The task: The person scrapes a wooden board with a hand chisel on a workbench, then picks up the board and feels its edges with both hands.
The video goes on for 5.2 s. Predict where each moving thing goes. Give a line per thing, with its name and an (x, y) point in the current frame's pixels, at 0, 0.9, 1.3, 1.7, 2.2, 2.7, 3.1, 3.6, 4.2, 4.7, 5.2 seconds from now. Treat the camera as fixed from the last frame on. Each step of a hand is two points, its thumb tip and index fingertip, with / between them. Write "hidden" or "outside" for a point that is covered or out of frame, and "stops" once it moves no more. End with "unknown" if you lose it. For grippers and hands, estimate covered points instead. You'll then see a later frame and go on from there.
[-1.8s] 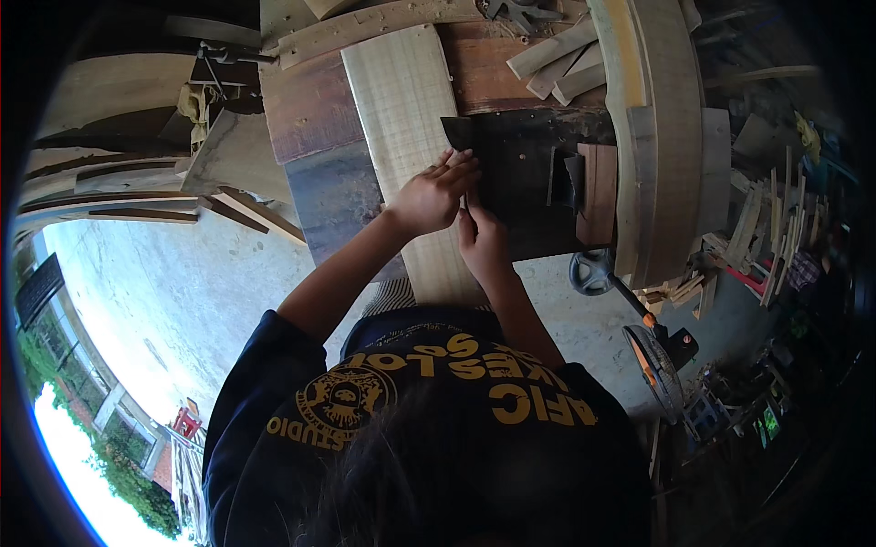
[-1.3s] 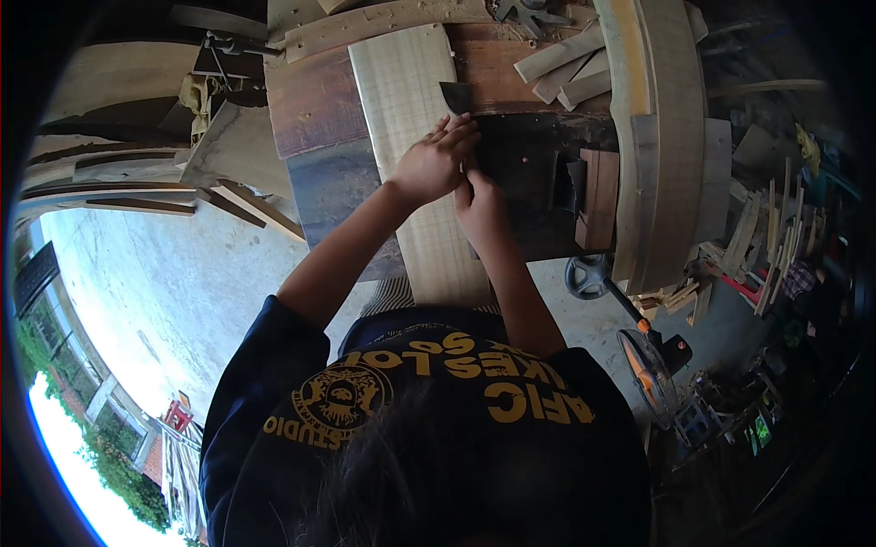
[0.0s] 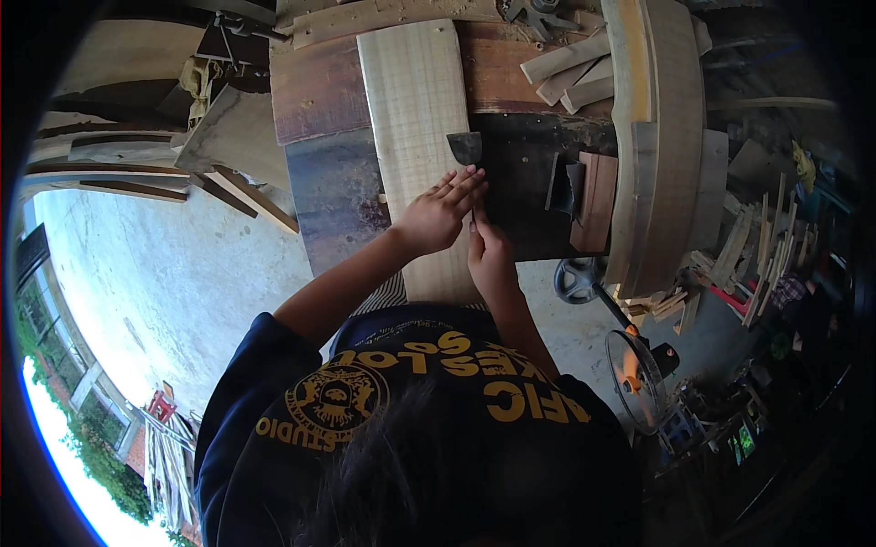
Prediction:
wide-bladed hand chisel: (475, 201) (470, 142) (477, 167) (479, 169) (470, 129) (469, 115) (469, 151) (473, 141) (482, 190) (482, 189) (481, 180)
left hand: (457, 208)/(484, 179) (459, 160)/(480, 123) (468, 185)/(484, 147) (461, 180)/(486, 146) (457, 146)/(475, 109) (462, 131)/(473, 94) (457, 164)/(473, 127) (440, 127)/(470, 90) (466, 184)/(485, 170) (470, 181)/(486, 170) (468, 167)/(484, 158)
right hand: (472, 225)/(478, 193) (468, 173)/(476, 136) (473, 198)/(480, 163) (475, 197)/(483, 163) (468, 155)/(474, 120) (465, 141)/(472, 106) (464, 172)/(475, 133) (469, 164)/(475, 137) (479, 211)/(483, 181) (477, 214)/(479, 184) (476, 202)/(478, 171)

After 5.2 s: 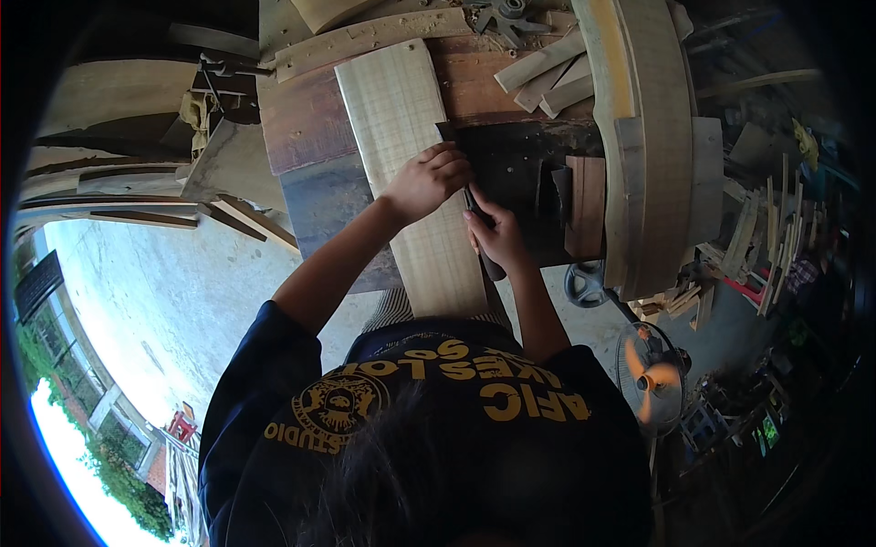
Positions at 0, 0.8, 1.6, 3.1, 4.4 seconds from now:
wide-bladed hand chisel: (468, 194) (451, 152) (466, 202) (445, 137) (436, 116)
left hand: (454, 182)/(470, 172) (439, 147)/(456, 133) (453, 192)/(466, 182) (434, 124)/(443, 108) (416, 120)/(409, 87)
right hand: (466, 216)/(466, 185) (446, 177)/(449, 145) (462, 227)/(463, 196) (442, 152)/(444, 118) (432, 134)/(438, 101)

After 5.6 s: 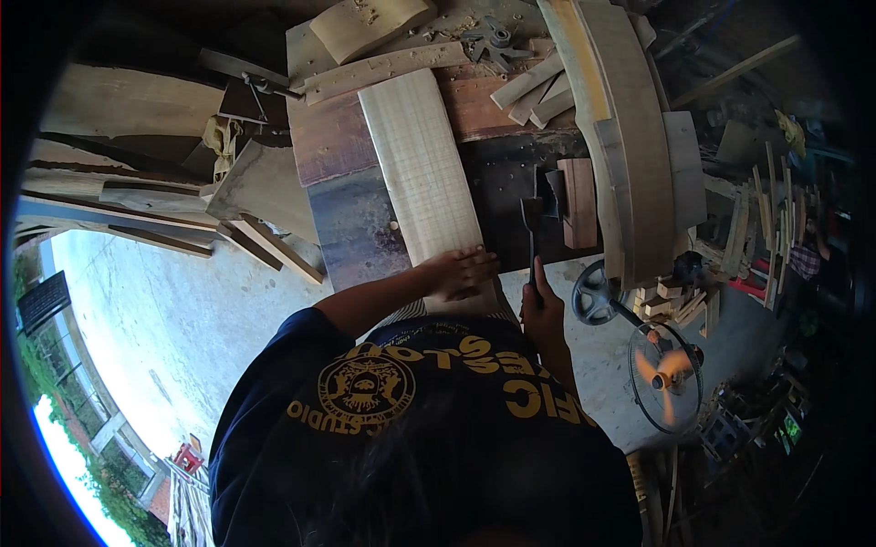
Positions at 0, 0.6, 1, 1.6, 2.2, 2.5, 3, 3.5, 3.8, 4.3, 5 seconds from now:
light wooden board: (428, 186) (428, 186) (428, 186) (428, 186) (428, 186) (437, 190) (409, 199) (366, 216) (301, 240) (434, 267) (400, 237)
wide-bladed hand chisel: (532, 253) (580, 269) (488, 237) (440, 245) (476, 244) (546, 238) (537, 260) (545, 267) (571, 320) (740, 453) (478, 350)
left hand: (477, 288)/(496, 265) (432, 200)/(401, 177) (451, 280)/(443, 253) (432, 248)/(432, 239) (379, 194)/(386, 191) (431, 182)/(419, 182) (422, 173)/(403, 163) (415, 215)/(394, 214) (419, 287)/(389, 301) (463, 245)/(453, 256) (359, 195)/(412, 191)
right hand: (527, 290)/(535, 260) (567, 305)/(579, 276) (506, 269)/(515, 222) (440, 293)/(444, 240) (499, 283)/(487, 250) (536, 275)/(541, 265) (526, 298)/(531, 291) (522, 293)/(530, 292) (540, 321)/(549, 319) (648, 393)/(687, 418) (485, 353)/(472, 337)

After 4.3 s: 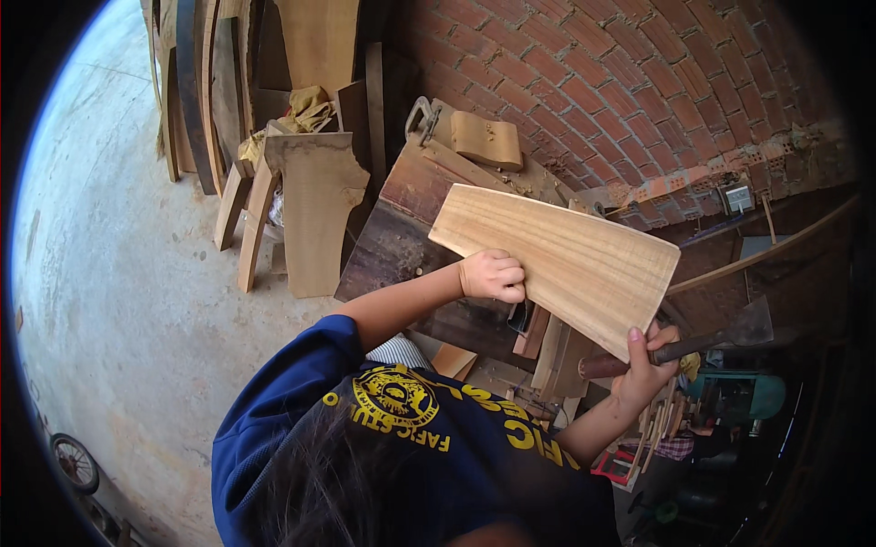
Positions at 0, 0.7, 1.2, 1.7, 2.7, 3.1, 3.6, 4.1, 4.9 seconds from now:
light wooden board: (561, 260) (489, 261) (452, 277) (469, 267) (482, 251) stops
wide-bladed hand chisel: (684, 347) (499, 355) (462, 347) (459, 360) (465, 327) (475, 285) (472, 298) (484, 264) (485, 238)
left hand: (513, 289)/(511, 288) (439, 231)/(459, 255) (418, 292)/(412, 297) (443, 335)/(435, 330) (471, 342)/(476, 324) (479, 287)/(481, 282) (476, 296)/(477, 291) (488, 263)/(488, 258) (487, 231)/(486, 229)
right hand: (637, 332)/(653, 348) (498, 362)/(503, 341) (449, 369)/(459, 375) (453, 380)/(460, 374) (465, 355)/(470, 336) (473, 303)/(478, 291) (471, 313)/(476, 301) (488, 276)/(490, 267) (487, 244)/(489, 238)

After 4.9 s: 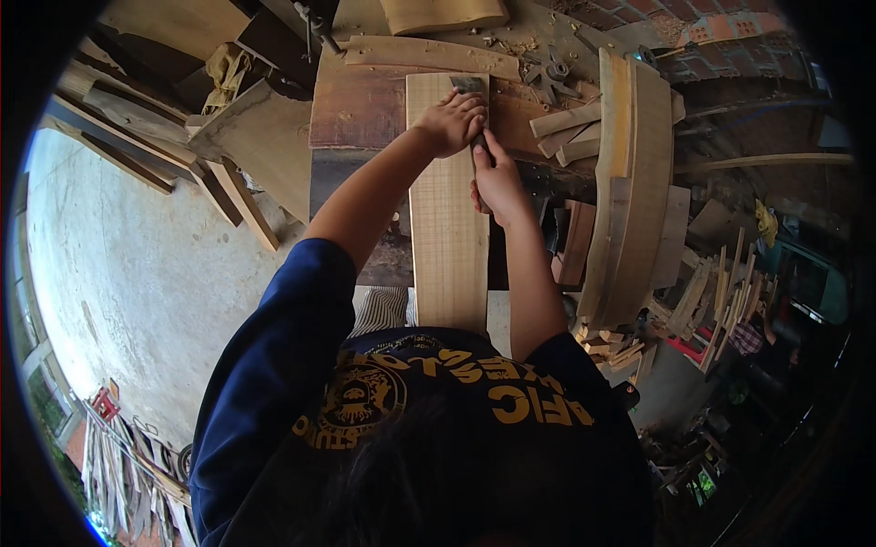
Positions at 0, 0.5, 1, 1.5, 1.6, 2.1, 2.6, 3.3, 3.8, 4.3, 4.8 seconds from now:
wide-bladed hand chisel: (479, 137) (481, 144) (479, 159) (494, 149) (496, 148) (497, 138) (496, 135) (492, 120) (498, 132) (505, 122) (506, 113)
left hand: (481, 125)/(482, 118) (484, 136)/(485, 123) (485, 141)/(486, 134) (501, 140)/(500, 127) (502, 139)/(501, 124) (505, 131)/(503, 119) (498, 117)/(503, 107) (493, 109)/(500, 97) (500, 118)/(498, 99) unknown
right hand: (476, 154)/(484, 136) (480, 164)/(487, 147) (477, 174)/(486, 154) (487, 172)/(500, 150) (490, 172)/(504, 147) (494, 166)/(505, 138) (490, 159)/(502, 126) (491, 154)/(497, 117) (497, 146)/(507, 131) (506, 156)/(516, 125) (528, 168)/(513, 126)

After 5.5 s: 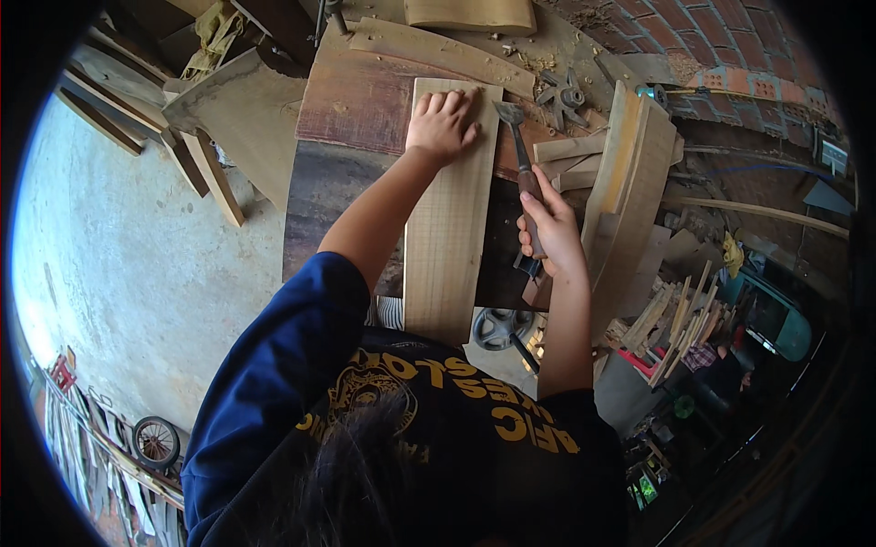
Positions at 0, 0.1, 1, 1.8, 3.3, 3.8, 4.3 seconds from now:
wide-bladed hand chisel: (524, 164) (522, 168) (517, 151) (515, 159) (520, 150) (518, 144) (522, 135)
left hand: (476, 127)/(471, 90) (477, 120)/(478, 86) (471, 117)/(478, 90) (475, 88)/(473, 84) (491, 119)/(506, 101) (512, 155)/(525, 135) (522, 141)/(526, 122)
right hand: (523, 196)/(532, 169) (520, 206)/(530, 177) (509, 200)/(524, 169) (507, 201)/(523, 171) (512, 193)/(526, 161) (522, 188)/(528, 150) (541, 188)/(536, 146)

